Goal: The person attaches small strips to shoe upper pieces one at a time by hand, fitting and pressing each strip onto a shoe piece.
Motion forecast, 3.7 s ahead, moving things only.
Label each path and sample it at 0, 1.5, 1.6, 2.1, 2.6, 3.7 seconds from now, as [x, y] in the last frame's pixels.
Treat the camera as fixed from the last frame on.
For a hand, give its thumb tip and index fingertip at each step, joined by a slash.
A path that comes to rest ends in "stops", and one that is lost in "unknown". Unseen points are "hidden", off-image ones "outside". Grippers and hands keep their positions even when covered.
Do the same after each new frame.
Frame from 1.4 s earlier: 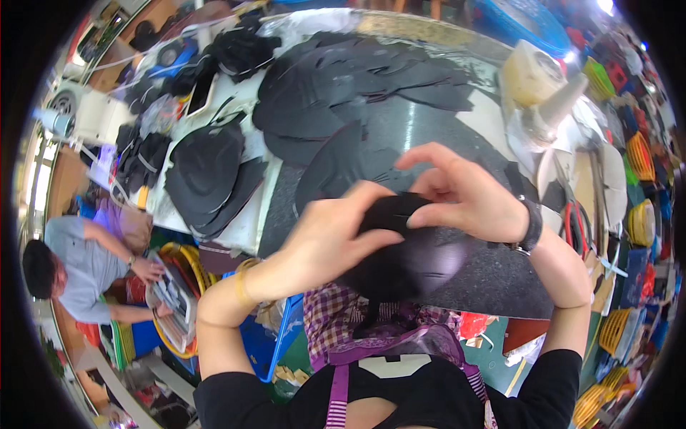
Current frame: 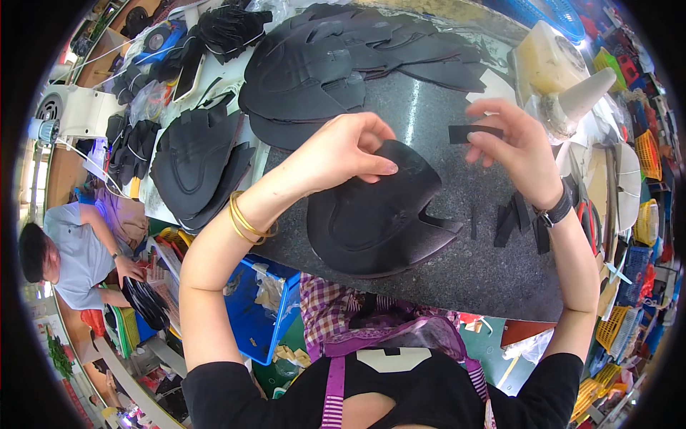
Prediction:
black shoe upper piece: [375, 214] [413, 263] [409, 273] [415, 279] [419, 285] [424, 270]
small black strip: [472, 134] [415, 205] [418, 206] [430, 210] [442, 215] [426, 212]
left hand: [393, 172]/[388, 147] [397, 200]/[407, 204] [390, 172]/[410, 200] [419, 222]/[432, 232] [417, 248]/[428, 219] [414, 243]/[420, 227]
right hand: [475, 135]/[469, 124] [435, 218]/[435, 207] [432, 228]/[430, 214] [426, 239]/[428, 201] [436, 199]/[428, 201] [432, 196]/[441, 193]

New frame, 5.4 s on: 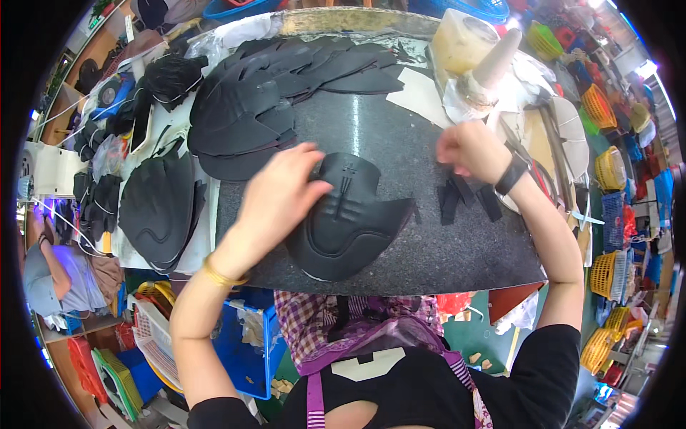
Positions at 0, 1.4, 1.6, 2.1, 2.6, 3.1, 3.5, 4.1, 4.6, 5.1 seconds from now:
black shoe upper piece: [345, 220] [345, 220] [345, 220] [345, 220] [346, 230] [354, 232] [353, 248] [378, 253] [386, 254] [373, 271]
small black strip: hidden [411, 155] [415, 148] [395, 181] [388, 170] [363, 174] [353, 191] hidden hidden [365, 197]
left hand: [319, 188]/[317, 154] [407, 144]/[402, 143] [415, 147]/[416, 140] [406, 174]/[388, 171] [337, 187]/[331, 164] [348, 181]/[348, 175] [346, 201]/[344, 192] [311, 167]/[334, 175] [354, 203]/[372, 219] [332, 191]/[351, 197]
right hand: [445, 160]/[446, 156] [428, 146]/[420, 136] [427, 144]/[420, 136] [421, 156]/[412, 154] [391, 167]/[383, 159] [370, 180]/[366, 167] [364, 196]/[362, 190] [363, 199]/[364, 190] [365, 210]/[361, 177] [361, 182]/[362, 182]

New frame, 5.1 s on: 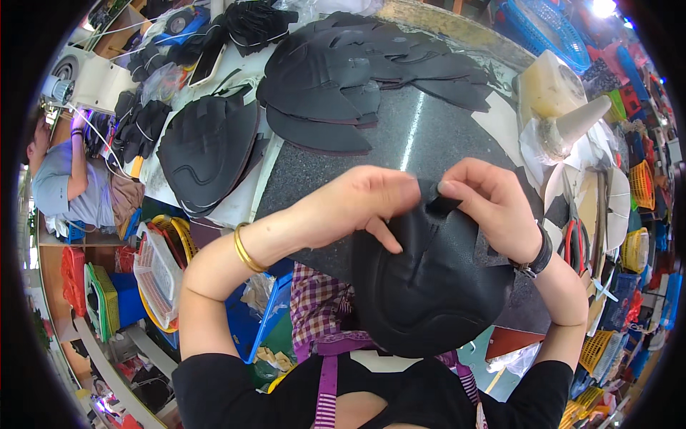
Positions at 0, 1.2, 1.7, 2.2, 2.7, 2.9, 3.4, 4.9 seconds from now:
black shoe upper piece: [427, 279] [423, 270] [422, 274] [421, 275] [423, 275] [424, 274] [300, 176] [206, 144]
black shoe upper piece: [316, 84] [316, 84] [316, 84] [316, 84] [316, 84] [316, 84] [316, 84] [406, 247]
small black strip: [441, 205] [425, 211] [429, 217] [430, 216] [429, 221] [430, 219] hidden hidden
left hand: [419, 189]/[428, 200] [419, 237]/[415, 232] [419, 247]/[414, 236] [421, 246]/[417, 238] [423, 248]/[420, 243] [423, 248]/[419, 242] [291, 139]/[291, 95] [418, 191]/[420, 192]
right hand: [444, 189]/[441, 189] [436, 198]/[438, 193] [440, 202]/[443, 196] [441, 203]/[448, 200] [440, 206]/[449, 206] [440, 209]/[445, 200] [455, 195]/[457, 145] [455, 197]/[447, 188]

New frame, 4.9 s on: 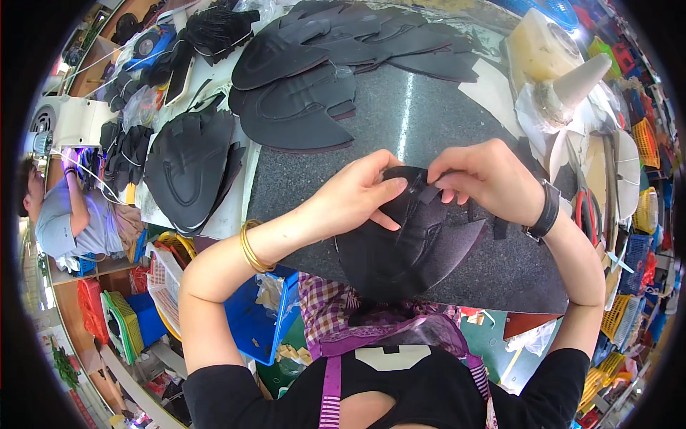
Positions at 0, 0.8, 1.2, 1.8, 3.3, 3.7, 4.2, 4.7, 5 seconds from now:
black shoe upper piece: [402, 241] [406, 262] [412, 282] [427, 300] [403, 258] [407, 260] [415, 262] [400, 256] [265, 192]
small black strip: [431, 191] hidden hidden hidden [419, 196] [420, 200] [422, 201] hidden hidden
left hand: [406, 182]/[410, 181] [390, 199]/[390, 198] [380, 192]/[399, 204] [390, 195]/[409, 209] [412, 222]/[412, 215] [411, 227]/[414, 218] [414, 231]/[415, 220] [402, 217]/[397, 203] [235, 157]/[238, 118]
right hand: [447, 183]/[437, 175] [403, 203]/[400, 188] [409, 233]/[401, 212] [405, 231]/[412, 210] [427, 183]/[433, 172] [428, 183]/[436, 179] [432, 187]/[440, 185] [413, 210]/[402, 163] [430, 198]/[417, 108]

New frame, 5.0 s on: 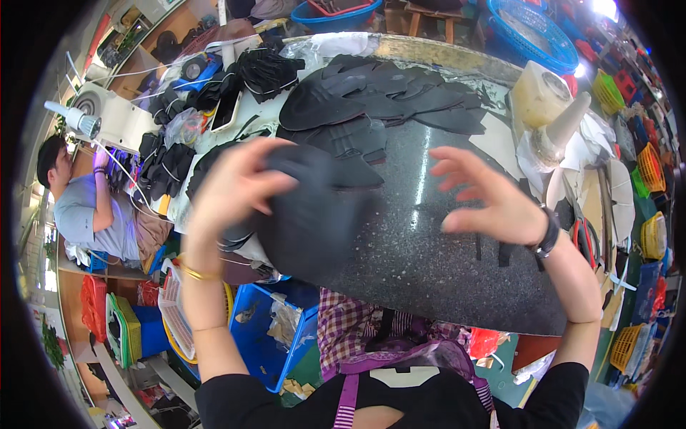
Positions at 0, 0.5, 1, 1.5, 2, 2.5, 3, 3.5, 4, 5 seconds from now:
black shoe upper piece: [311, 214] [232, 184] stops
black shoe upper piece: [318, 104] [333, 97] [369, 170] [419, 265] [422, 269] [424, 271] [432, 282] [392, 295] [413, 281] [410, 292]
small black strip: hidden [501, 239] [506, 247] [475, 231] [443, 208] hidden hidden hidden hidden hidden
left hand: [290, 181]/[293, 151] [330, 82]/[329, 70] [374, 137]/[364, 129] [422, 225]/[424, 216] [427, 219]/[430, 219] [426, 213]/[423, 216] [428, 212]/[439, 231] [416, 235]/[419, 256] [417, 216]/[420, 232] [432, 221]/[432, 240]
right hand: [445, 224]/[436, 154] [489, 190]/[490, 185] [512, 253]/[512, 240] [488, 229]/[487, 222] [445, 221]/[441, 212] [434, 227]/[438, 215] [438, 237]/[430, 223] [460, 185]/[454, 174] [433, 236]/[420, 225] [431, 239]/[428, 231]

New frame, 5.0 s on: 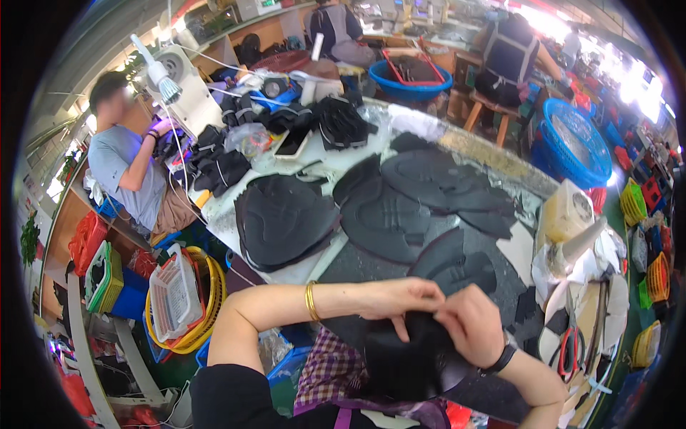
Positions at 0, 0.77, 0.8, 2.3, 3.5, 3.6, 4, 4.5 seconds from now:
black shoe upper piece: [413, 356] [416, 348] [416, 347] [417, 356] [285, 224] stops
black shoe upper piece: [452, 266] [452, 266] [452, 266] [452, 266] [449, 298] [447, 302] [421, 336] [427, 333]
small black strip: hidden hidden hidden hidden [496, 341] [497, 341] [497, 330] [462, 292]
left hand: [447, 302]/[441, 318] [431, 322]/[427, 318] [429, 323]/[425, 318] [429, 332]/[420, 328] [461, 276]/[466, 250] [458, 279]/[460, 255] [430, 312]/[423, 301] [439, 290]/[443, 285]
right hand: [442, 317]/[443, 310] [450, 299]/[453, 293] [450, 297]/[454, 293] [446, 303]/[452, 296] [503, 345]/[508, 334] [505, 342]/[509, 329] [508, 328]/[513, 323] [464, 297]/[462, 286]

